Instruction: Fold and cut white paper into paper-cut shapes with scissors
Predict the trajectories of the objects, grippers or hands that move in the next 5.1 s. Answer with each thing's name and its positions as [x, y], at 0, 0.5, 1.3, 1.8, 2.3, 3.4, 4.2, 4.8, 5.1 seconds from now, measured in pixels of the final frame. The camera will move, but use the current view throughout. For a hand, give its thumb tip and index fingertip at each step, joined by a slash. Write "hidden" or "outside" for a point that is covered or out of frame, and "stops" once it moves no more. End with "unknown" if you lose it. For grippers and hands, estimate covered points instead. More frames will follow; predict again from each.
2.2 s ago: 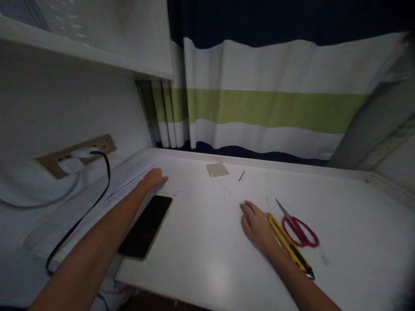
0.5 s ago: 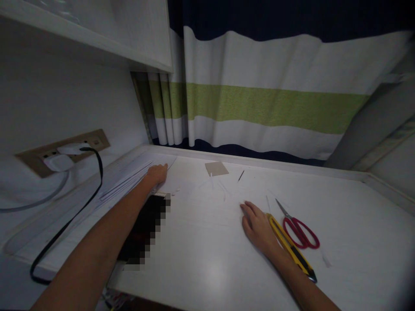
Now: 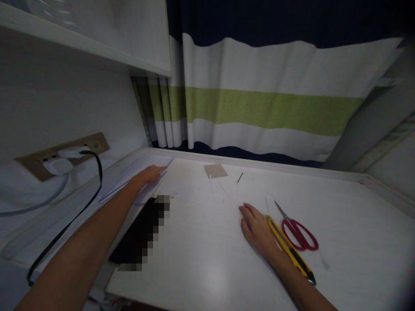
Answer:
white paper sheet: [143, 179] [139, 180] [199, 157] [254, 219] [243, 275] [254, 252] [327, 221] [278, 265] [272, 258]
red-handled scissors: [294, 229] [294, 229] [294, 229] [294, 229] [294, 229] [308, 212] [322, 221] [341, 234] [341, 234]
yellow utility knife: [290, 250] [290, 250] [290, 250] [290, 250] [290, 250] [304, 219] [346, 248] outside outside
left hand: [160, 174]/[167, 168] [153, 172]/[151, 167] [204, 164]/[200, 166] [237, 204]/[236, 201] [207, 235]/[209, 226] [222, 235]/[220, 221] [234, 207]/[225, 173] [256, 292]/[257, 261] [264, 290]/[261, 259]
right hand: [245, 220]/[241, 208] [245, 220]/[240, 208] [252, 216]/[249, 203] [277, 208]/[262, 201] [279, 242]/[272, 219] [296, 222]/[289, 205] [338, 229]/[313, 210] [312, 261]/[318, 240] [293, 271]/[294, 236]

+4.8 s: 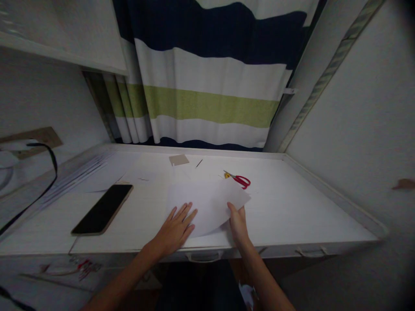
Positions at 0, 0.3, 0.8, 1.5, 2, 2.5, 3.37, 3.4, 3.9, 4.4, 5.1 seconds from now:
white paper sheet: [204, 206] [199, 200] [194, 202] [192, 201] [205, 206] [207, 208] [216, 198] [216, 198] [213, 205] [209, 219] [210, 214]
left hand: [193, 227]/[198, 212] [199, 225]/[201, 210] [170, 216]/[175, 207] [193, 229]/[190, 226] [176, 207]/[179, 195] [180, 204]/[182, 196] [160, 189]/[164, 186] [159, 189]/[163, 186] [162, 192]/[166, 192] [180, 200]/[183, 195] [173, 189]/[175, 184]
right hand: [229, 203]/[237, 192] [214, 208]/[215, 187] [212, 222]/[200, 198] [218, 191]/[223, 175] [221, 191]/[217, 177] [211, 181]/[202, 172] [235, 180]/[228, 173] [235, 180]/[228, 173] [228, 183]/[221, 175] [219, 202]/[206, 195] [227, 199]/[211, 189]

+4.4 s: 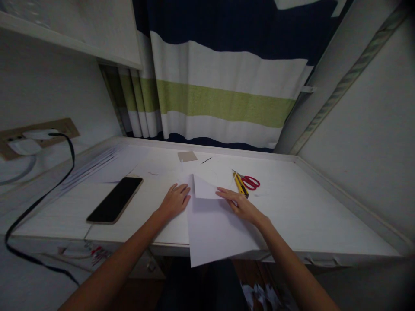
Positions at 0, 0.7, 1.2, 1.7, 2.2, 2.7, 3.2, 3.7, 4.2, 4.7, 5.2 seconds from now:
left hand: [189, 196]/[192, 191] [182, 185]/[184, 180] [197, 197]/[198, 190] [194, 196]/[194, 187] [191, 190]/[193, 186] [196, 192]/[199, 183] stops
right hand: [229, 202]/[216, 193] [237, 199]/[221, 188] [236, 199]/[220, 190] [230, 207]/[215, 199] [229, 212]/[215, 207] [227, 213]/[215, 208] [228, 214]/[215, 209] [228, 214]/[216, 210] [226, 214]/[215, 210] [225, 215]/[216, 210] [227, 219]/[216, 213]

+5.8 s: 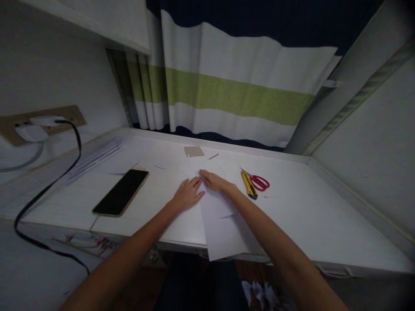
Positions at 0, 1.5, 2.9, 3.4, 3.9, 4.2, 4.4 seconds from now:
left hand: [204, 193]/[203, 181] [195, 185]/[198, 179] [207, 201]/[201, 181] unknown
right hand: [204, 180]/[199, 173] [204, 182]/[198, 173] [205, 183]/[199, 173] [199, 178]/[194, 171] [206, 183]/[201, 174] [204, 184]/[203, 175] [212, 191]/[211, 179]

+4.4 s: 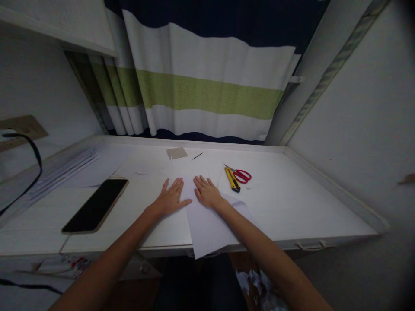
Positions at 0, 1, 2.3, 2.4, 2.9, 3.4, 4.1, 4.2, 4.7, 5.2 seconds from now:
white paper sheet: [208, 215] [208, 214] [208, 215] [207, 216] [211, 217] [212, 216] [201, 159] [203, 160] [215, 154] [226, 149]
left hand: [191, 201]/[184, 183] [191, 200]/[186, 183] [187, 181]/[188, 173] [186, 181]/[187, 173] [210, 194]/[213, 182] [208, 192]/[206, 191] [191, 157]/[192, 158] [193, 158]/[194, 158] [206, 178]/[207, 177] [208, 176]/[206, 182]
right hand: [196, 191]/[194, 180] [221, 204]/[220, 191] [227, 209]/[228, 194] [236, 211]/[237, 197] [241, 213]/[243, 199] [243, 198]/[239, 191] [214, 169]/[210, 169] [211, 171]/[207, 173] [220, 164]/[219, 169] [218, 168]/[216, 176]

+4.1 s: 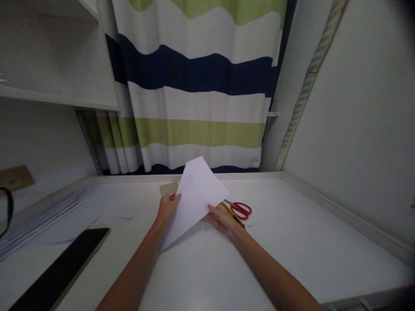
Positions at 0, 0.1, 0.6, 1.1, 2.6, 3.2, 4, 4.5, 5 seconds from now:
white paper sheet: [193, 196] [195, 197] [208, 190] [218, 184] [205, 205] [188, 208] [196, 211] [192, 197] [192, 202]
red-handled scissors: [238, 209] [238, 209] [238, 209] [238, 209] [238, 209] [238, 209] [238, 209] [236, 205] [240, 199]
left hand: [183, 195]/[184, 195] [185, 195]/[186, 196] [199, 219]/[202, 217] [201, 217]/[200, 224] [203, 210]/[204, 224] [169, 196]/[173, 193] [188, 204]/[189, 204] [181, 201]/[181, 197] [182, 204]/[185, 192]
right hand: [208, 207]/[204, 208] [204, 210]/[201, 212] [215, 200]/[214, 206] [212, 205]/[211, 215] [197, 232]/[194, 235] [190, 271]/[185, 274] [191, 251]/[186, 251] [237, 206]/[237, 205] [240, 205]/[241, 205]

